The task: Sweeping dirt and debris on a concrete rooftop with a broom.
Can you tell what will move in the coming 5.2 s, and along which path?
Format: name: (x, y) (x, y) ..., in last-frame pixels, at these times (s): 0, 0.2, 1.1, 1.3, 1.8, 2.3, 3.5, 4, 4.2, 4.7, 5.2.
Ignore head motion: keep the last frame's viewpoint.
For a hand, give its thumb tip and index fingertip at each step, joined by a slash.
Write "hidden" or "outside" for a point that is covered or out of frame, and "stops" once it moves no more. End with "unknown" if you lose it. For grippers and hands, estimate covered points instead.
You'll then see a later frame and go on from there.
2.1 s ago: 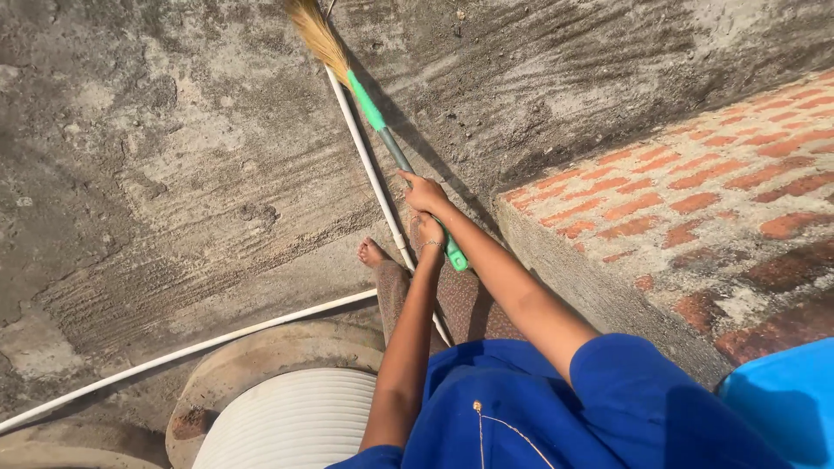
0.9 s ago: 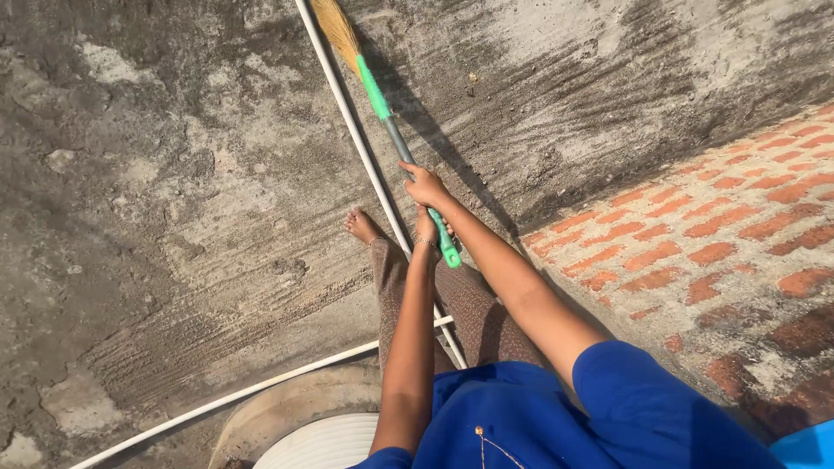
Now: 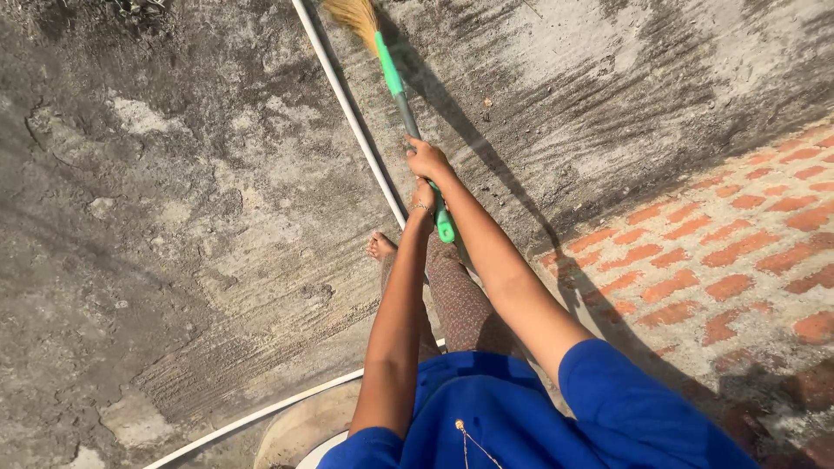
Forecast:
grass broom with green and grey handle: (399, 95) (468, 74) (486, 8) outside outside outside outside outside outside outside outside
left hand: (420, 176)/(440, 185) (447, 158)/(464, 170) (462, 97)/(476, 124) (441, 109)/(458, 134) (385, 116)/(408, 139) (369, 84)/(375, 111) (336, 49)/(364, 67) (358, 9)/(381, 41) (355, 46)/(381, 70) outside outside
right hand: (410, 158)/(408, 140) (453, 131)/(457, 115) (466, 72)/(471, 56) (436, 66)/(438, 46) (377, 78)/(374, 60) (358, 81)/(350, 65) (321, 12)/outside outside (333, 9)/outside outside outside

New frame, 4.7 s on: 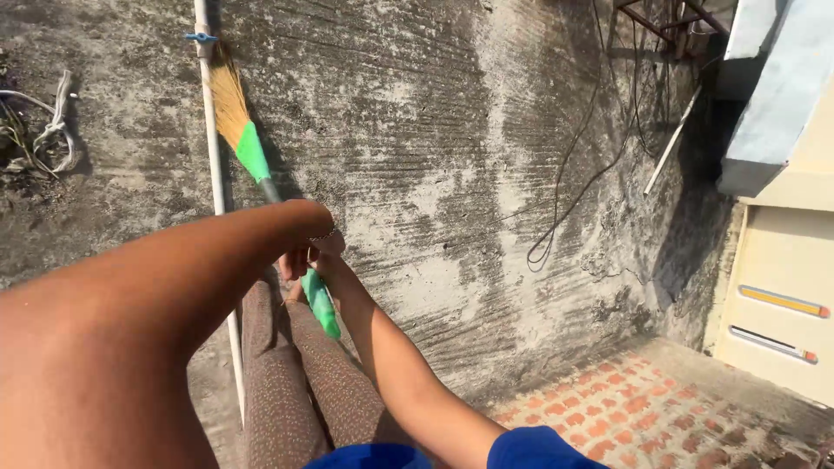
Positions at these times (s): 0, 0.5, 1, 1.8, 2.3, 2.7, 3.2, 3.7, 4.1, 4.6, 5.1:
grass broom with green and grey handle: (266, 182) (236, 161) (212, 124) (306, 123) (376, 138) (326, 100) (382, 139) (220, 15) (356, 100) outside (398, 15)
left hand: (322, 183)/(321, 212) (338, 145)/(314, 165) (249, 148)/(255, 165) (312, 243)/(316, 256) (358, 211)/(354, 239) (323, 214)/(340, 235) (361, 216)/(366, 254) (245, 134)/(247, 149) (325, 166)/(315, 198) (242, 68)/(253, 103) (362, 75)/(349, 106)
right hand: (277, 247)/(276, 242) (255, 218)/(253, 213) (227, 177)/(233, 175) (292, 199)/(316, 175) (362, 184)/(376, 172) (319, 171)/(334, 145) (360, 195)/(372, 183) (235, 91)/(249, 73) (326, 145)/(344, 139) outside (369, 50)/(381, 54)

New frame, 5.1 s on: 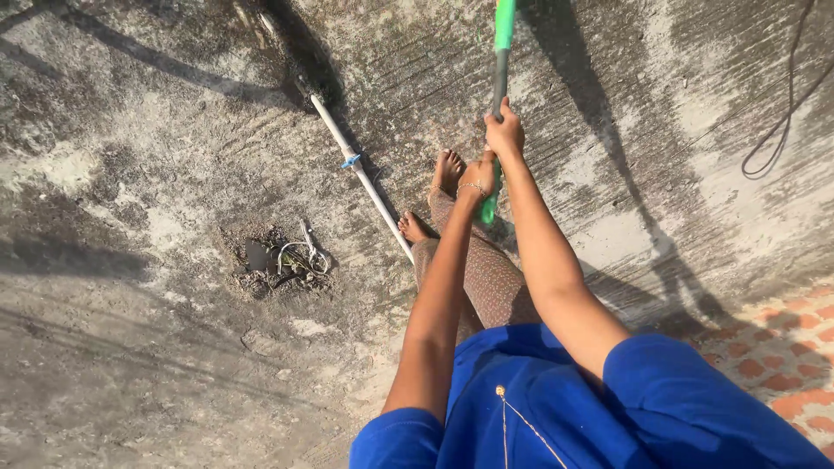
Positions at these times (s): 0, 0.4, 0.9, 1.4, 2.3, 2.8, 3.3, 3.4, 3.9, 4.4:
grass broom with green and grey handle: (503, 51) (414, 13) outside outside outside outside outside outside outside outside
left hand: (487, 148)/(484, 167) (431, 146)/(456, 169) (422, 111)/(440, 144) (309, 35)/(340, 45) outside/(330, 6) outside outside outside outside outside
right hand: (485, 114)/(497, 101) (418, 106)/(431, 76) (417, 66)/(435, 45) outside outside outside outside outside outside outside

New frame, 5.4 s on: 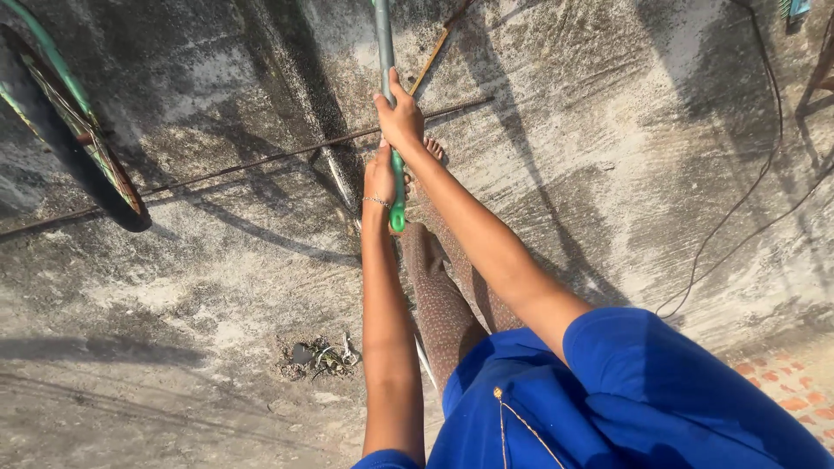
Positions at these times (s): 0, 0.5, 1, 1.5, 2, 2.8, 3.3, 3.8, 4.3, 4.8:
grass broom with green and grey handle: (380, 5) outside outside outside outside outside outside outside outside (585, 58)
left hand: (381, 141)/(400, 162) (374, 112)/(399, 123) (314, 92)/(336, 103) (309, 59)/(323, 96) outside/(336, 19) outside (403, 53)/(405, 84) (425, 124)/(418, 141) (515, 135)/(500, 154) (521, 166)/(500, 182)
right hand: (374, 93)/(390, 66) (358, 72)/(365, 42) (282, 43)/outside outside outside outside outside (416, 81)/(419, 80) (515, 91)/(534, 69) (525, 118)/(544, 98)

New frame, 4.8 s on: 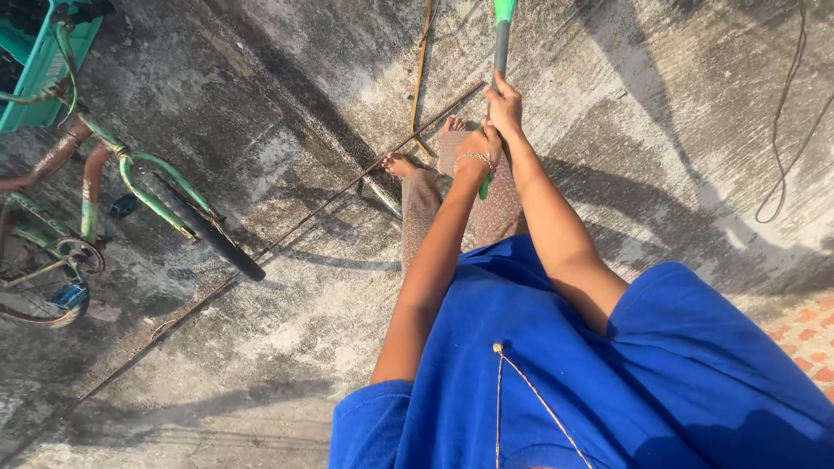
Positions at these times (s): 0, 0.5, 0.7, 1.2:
grass broom with green and grey handle: (503, 22) outside outside outside
left hand: (488, 120)/(483, 140) (484, 96)/(478, 114) (492, 97)/(487, 116) (475, 97)/(477, 118)
right hand: (484, 85)/(493, 65) (478, 54)/(485, 31) (479, 48)/(485, 25) (462, 61)/(469, 38)

